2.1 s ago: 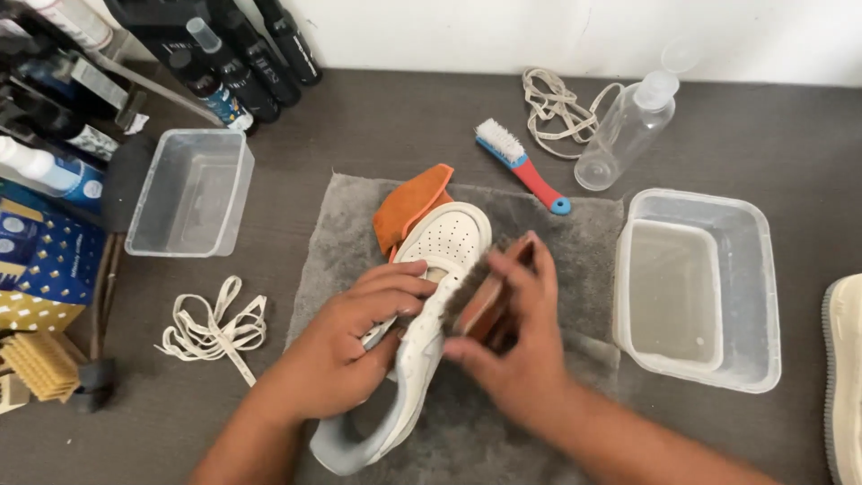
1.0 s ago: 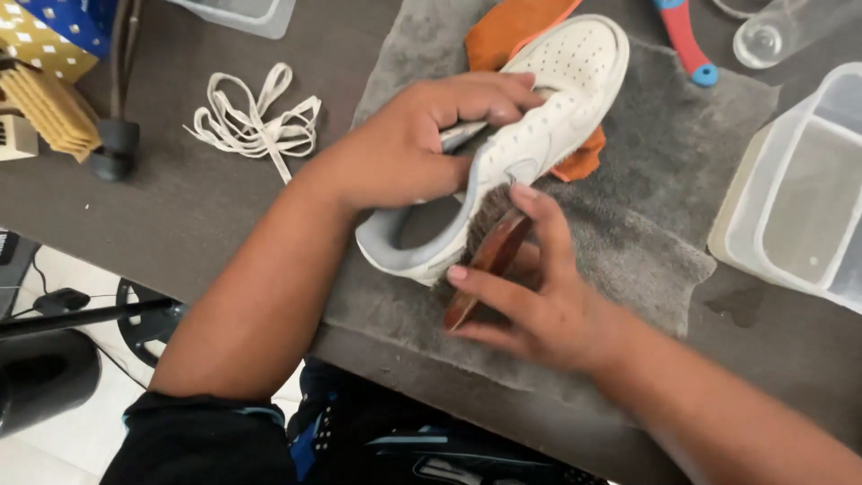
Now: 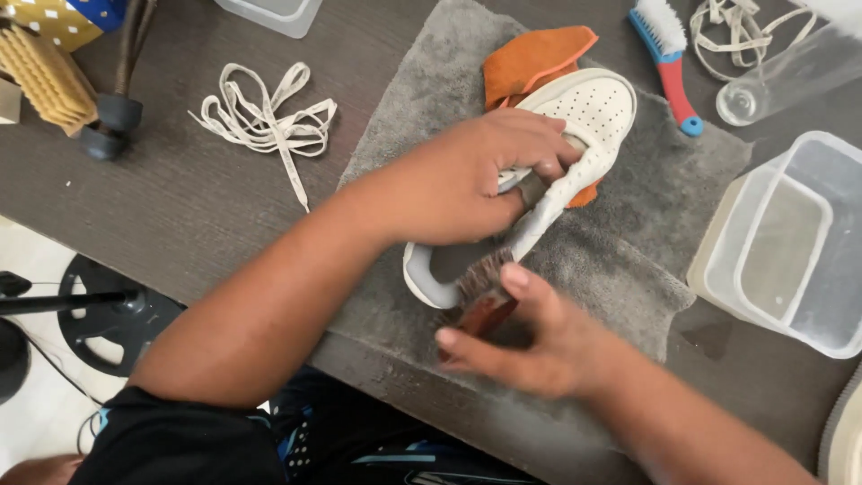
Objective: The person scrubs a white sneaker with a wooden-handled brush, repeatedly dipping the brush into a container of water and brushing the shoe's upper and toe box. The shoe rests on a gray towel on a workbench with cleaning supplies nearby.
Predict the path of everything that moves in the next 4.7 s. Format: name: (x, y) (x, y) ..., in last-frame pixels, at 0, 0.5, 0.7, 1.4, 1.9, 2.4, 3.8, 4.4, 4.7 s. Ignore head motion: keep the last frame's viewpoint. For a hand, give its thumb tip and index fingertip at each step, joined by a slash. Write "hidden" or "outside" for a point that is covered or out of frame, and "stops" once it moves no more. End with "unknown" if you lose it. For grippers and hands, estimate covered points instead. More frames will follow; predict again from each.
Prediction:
wooden brush with dark bristles: (482, 303) (567, 220) (505, 286) (568, 222) (515, 281) (578, 218) (590, 207) (540, 245) (551, 248)
left hand: (512, 191)/(555, 176) (507, 193)/(573, 179) (515, 199)/(566, 180) (524, 204)/(572, 185) (512, 203)/(568, 179) (523, 198)/(577, 178) (534, 198)/(575, 177) (524, 195)/(570, 175) (530, 195)/(566, 180)
right hand: (455, 340)/(471, 305) (489, 324)/(538, 241) (462, 349)/(488, 287) (508, 300)/(574, 189) (471, 350)/(519, 238) (507, 304)/(579, 192) (525, 282)/(582, 197) (498, 327)/(537, 235) (507, 335)/(608, 190)

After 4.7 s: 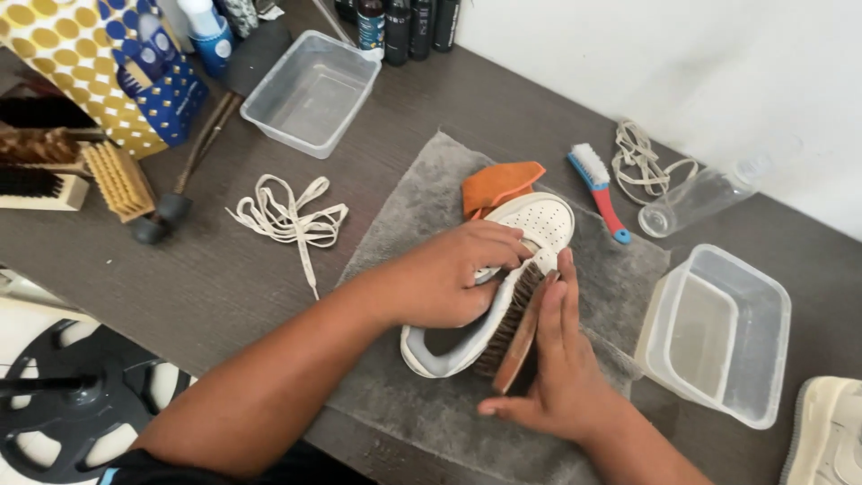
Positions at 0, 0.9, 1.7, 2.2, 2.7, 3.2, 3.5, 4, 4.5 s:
wooden brush with dark bristles: (517, 327) (556, 285) (495, 358) (563, 268) (499, 347) (556, 288) (558, 274) (488, 336) (549, 282)
left hand: (500, 286)/(527, 275) (502, 281)/(519, 274) (492, 283)/(526, 273) (504, 288)/(523, 284) (493, 289)/(535, 274) (501, 286)/(526, 279) (469, 271)/(514, 262) (491, 270)/(510, 263) (487, 270)/(515, 266)
right hand: (484, 406)/(555, 283) (505, 341)/(562, 276) (471, 420)/(493, 328) (522, 323)/(587, 244) (471, 402)/(516, 301) (511, 339)/(563, 263) (493, 336)/(544, 265) (456, 391)/(480, 324) (481, 345)/(513, 290)

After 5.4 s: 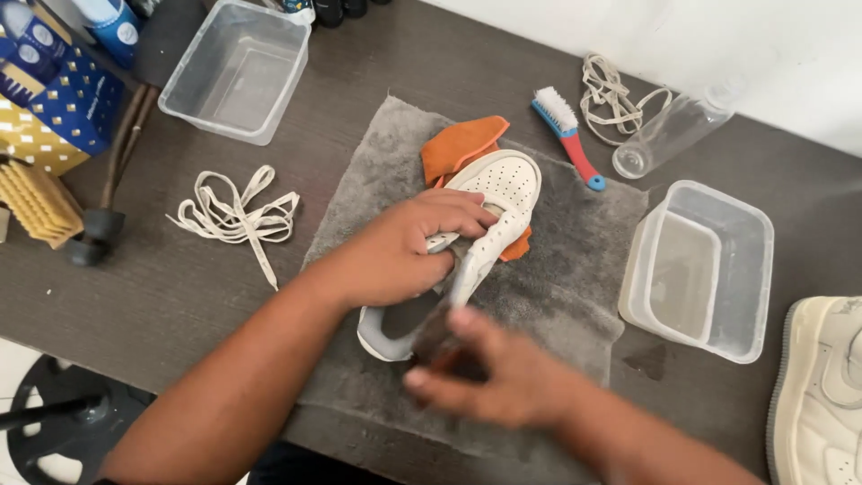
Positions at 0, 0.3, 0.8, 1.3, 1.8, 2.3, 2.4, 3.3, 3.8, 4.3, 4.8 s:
wooden brush with dark bristles: (440, 345) (439, 350) (490, 314) (477, 332) (443, 329) (521, 283) (447, 332) (474, 322) (511, 265) (477, 326) (488, 298)
left hand: (436, 257)/(482, 244) (436, 259)/(481, 246) (447, 259)/(486, 244) (454, 261)/(492, 249) (435, 255)/(479, 248) (446, 253)/(482, 245) (435, 255)/(474, 240) (445, 258)/(484, 248) (457, 260)/(489, 248) stops
right hand: (429, 381)/(429, 346) (433, 364)/(425, 372) (453, 367)/(472, 314) (458, 385)/(458, 321) (444, 352)/(449, 311) (471, 363)/(488, 308) (437, 390)/(444, 338) (441, 384)/(471, 309) (463, 353)/(504, 256) (437, 415)/(439, 331) (448, 369)/(479, 274)

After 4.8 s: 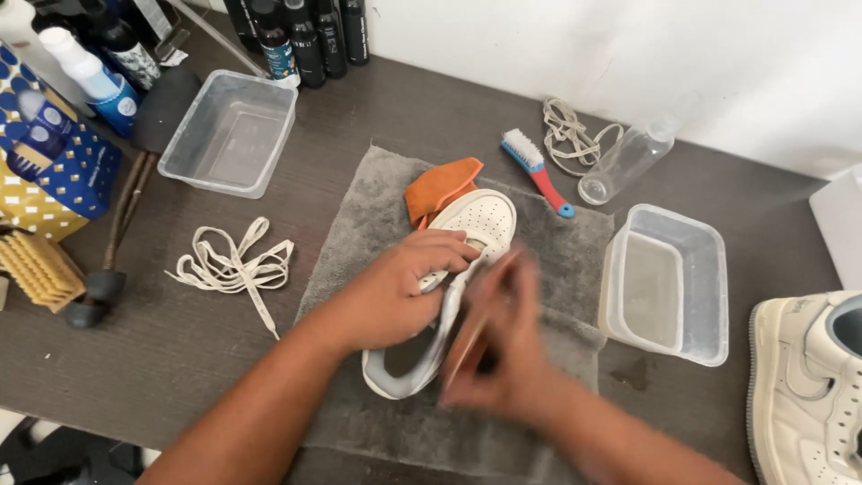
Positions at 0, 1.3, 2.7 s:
wooden brush with dark bristles: (474, 323) (447, 361) (486, 299)
left hand: (443, 287)/(469, 278) (440, 280)/(465, 270) (425, 287)/(464, 275)
right hand: (442, 395)/(464, 302) (437, 408)/(433, 360) (441, 381)/(454, 335)

